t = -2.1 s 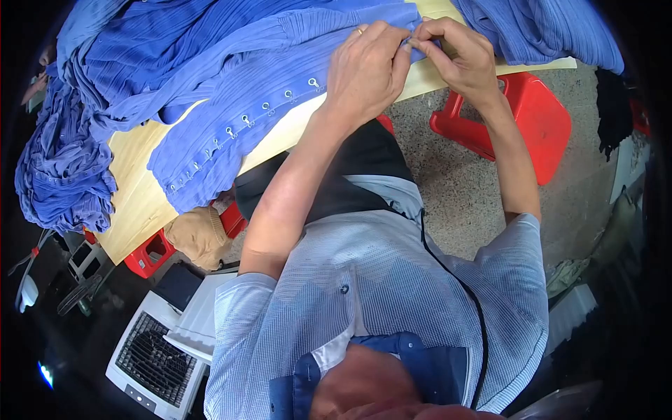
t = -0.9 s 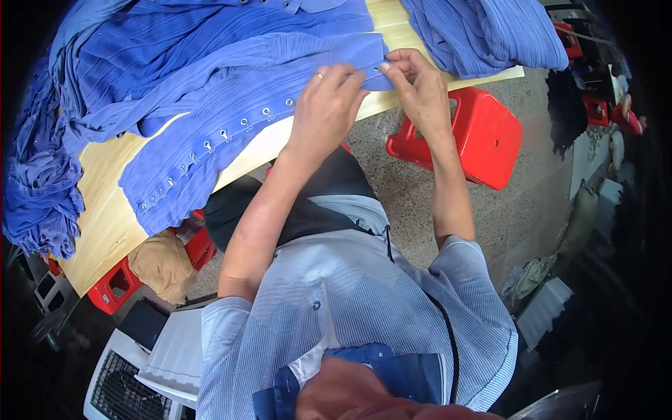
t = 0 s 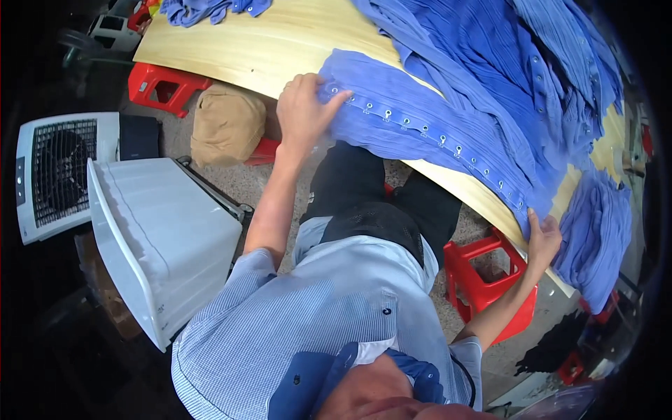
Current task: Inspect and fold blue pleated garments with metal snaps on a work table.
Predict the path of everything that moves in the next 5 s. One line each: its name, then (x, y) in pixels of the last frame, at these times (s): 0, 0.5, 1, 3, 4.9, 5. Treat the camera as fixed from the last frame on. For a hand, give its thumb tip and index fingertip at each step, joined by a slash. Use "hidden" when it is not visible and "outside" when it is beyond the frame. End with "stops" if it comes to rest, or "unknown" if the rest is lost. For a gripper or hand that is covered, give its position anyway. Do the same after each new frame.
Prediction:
blue pleated garment with metal snaps: (441, 131) (450, 130) (458, 144) hidden (412, 106) (411, 107)
left hand: (342, 89)/(321, 82) (340, 76)/(333, 77) (335, 51)/(335, 43) unknown
right hand: (533, 211)/(542, 220) (567, 212)/(566, 210) (562, 210)/(555, 201) unknown

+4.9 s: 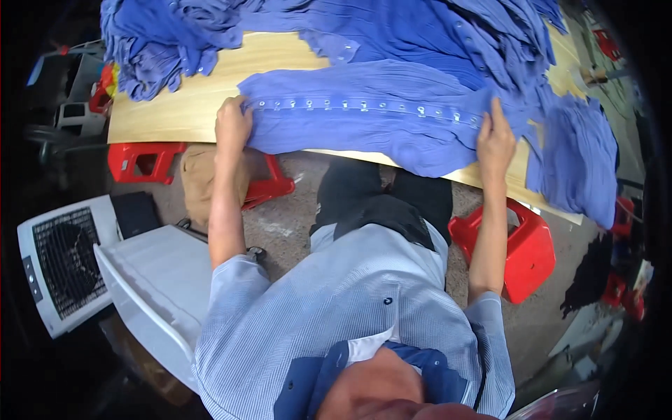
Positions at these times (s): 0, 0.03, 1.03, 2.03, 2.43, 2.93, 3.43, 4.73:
blue pleated garment with metal snaps: (368, 110) (366, 111) (392, 116) (386, 117) (380, 116) (372, 113) (353, 118) (351, 115)
left hand: (250, 109)/(246, 96) (249, 110)/(244, 98) (422, 132)/(436, 103) (421, 124)/(434, 100) (440, 224)/(466, 147) (442, 260)/(475, 236) (449, 204)/(450, 185) (242, 109)/(229, 98)
right hand: (484, 113)/(490, 96) (488, 116)/(494, 98) (502, 144)/(504, 129) (523, 213)/(521, 211) (462, 211)/(467, 199) (475, 360)/(476, 338) (438, 270)/(452, 223) (444, 127)/(446, 128)

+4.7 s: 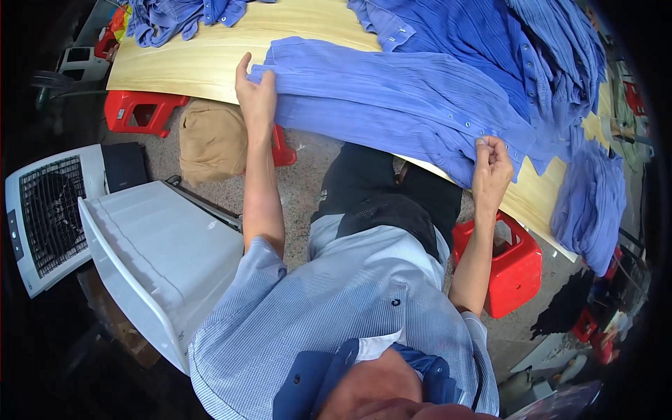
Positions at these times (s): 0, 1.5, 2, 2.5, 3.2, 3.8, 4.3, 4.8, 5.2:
blue pleated garment with metal snaps: (391, 103) (427, 110) (420, 120) (412, 107) (415, 111) (403, 108) (409, 109) (394, 105) (396, 105)
left hand: (269, 69)/(255, 53) (458, 170)/(483, 147) (406, 30)/(431, 36) outside outside outside (230, 14)/outside (287, 59)/(273, 61) (284, 56)/(279, 49)
right hand: (481, 141)/(482, 141) (569, 152)/(575, 146) (420, 92)/(411, 71) (499, 121)/(506, 116) (483, 107)/(497, 80) (445, 83)/(451, 56) (515, 85)/(511, 85) (503, 144)/(508, 143) (499, 130)/(506, 130)

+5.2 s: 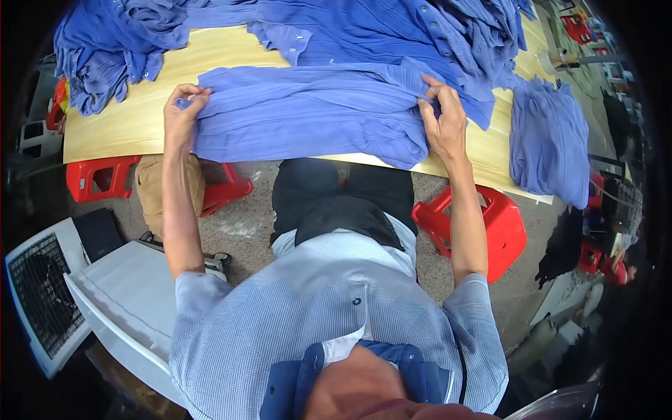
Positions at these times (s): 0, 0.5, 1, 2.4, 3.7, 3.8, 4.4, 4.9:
blue pleated garment with metal snaps: (315, 111) (318, 112) (318, 113) (335, 115) (399, 119) (409, 124) (416, 142) (444, 161)
left hand: (206, 96)/(200, 91) (211, 96)/(209, 86) (208, 89)/(206, 105) (186, 104)/(189, 96) (349, 107)/(334, 74) (356, 116)/(343, 82) (388, 120)/(387, 114) (416, 157)/(422, 130)
right hand: (426, 102)/(433, 99) (440, 73)/(442, 74) (435, 77)/(440, 78) (256, 142)/(280, 91) (411, 121)/(425, 87) (422, 117)/(432, 86) (401, 121)/(419, 103) (440, 138)/(434, 118)

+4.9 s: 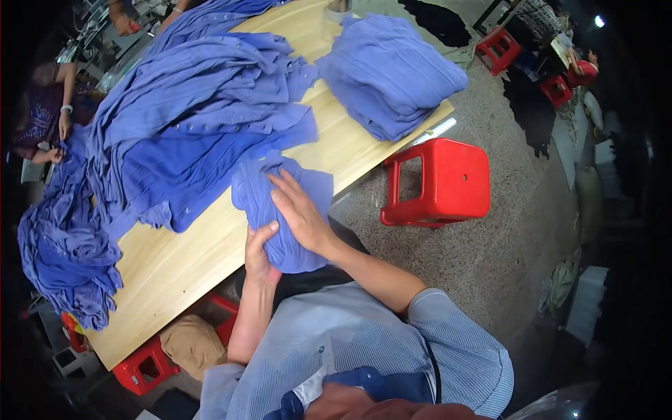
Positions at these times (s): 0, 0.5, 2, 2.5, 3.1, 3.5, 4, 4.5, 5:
blue pleated garment with metal snaps: (284, 210) (401, 28) (380, 72) (389, 65) (396, 60) stops
blue pleated garment with metal snaps: (194, 84) (194, 84) (194, 84) (194, 84) (159, 79) (167, 79) (200, 104) (233, 182) (257, 204)
left hand: (271, 223)/(270, 195) (365, 15)/(389, 6) (386, 137)/(366, 119) (293, 239)/(276, 213) (250, 272)/(237, 257) (211, 251)/(198, 238) (141, 147)/(129, 128) (187, 286)/(184, 272) (208, 293)/(187, 271)
right hand: (273, 194)/(270, 177) outside (378, 45)/(375, 22) (375, 31)/(374, 4) (218, 80)/(222, 56) (227, 42)/(225, 29) (226, 195)/(222, 183) (317, 198)/(308, 198) (328, 202)/(317, 174)

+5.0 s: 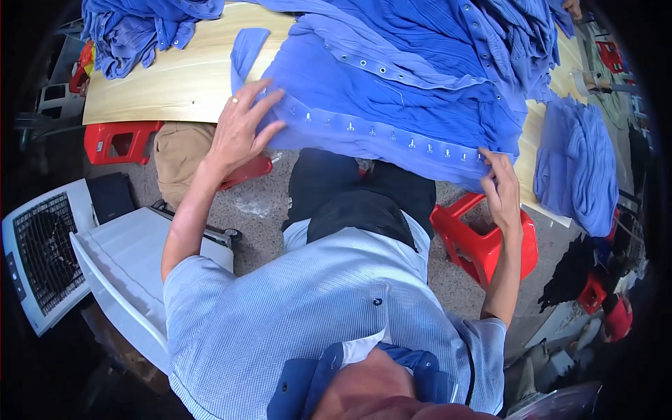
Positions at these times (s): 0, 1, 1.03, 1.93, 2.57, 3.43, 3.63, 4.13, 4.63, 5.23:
blue pleated garment with metal snaps: (388, 105) (400, 108) (402, 107) (407, 111) (399, 99) (393, 104) (394, 101) (404, 103) (400, 95) (396, 96)
left hand: (283, 133)/(285, 93) (338, 91)/(340, 69) (345, 89)/(347, 66) (346, 71)/(352, 49) (338, 52)/(340, 36) (295, 40)/(298, 27) (302, 37)/(303, 18) (306, 28)/(305, 19) (291, 20)/(296, 12) (322, 32)/(321, 9)
right hand: (470, 183)/(482, 155) (465, 123)/(484, 104) (465, 121)/(485, 102) (442, 95)/(449, 72) (367, 80)/(363, 62) (299, 90)/(288, 75) (289, 92)/(285, 79) (306, 68)/(297, 55) (339, 39)/(340, 28) (341, 30)/(341, 25)

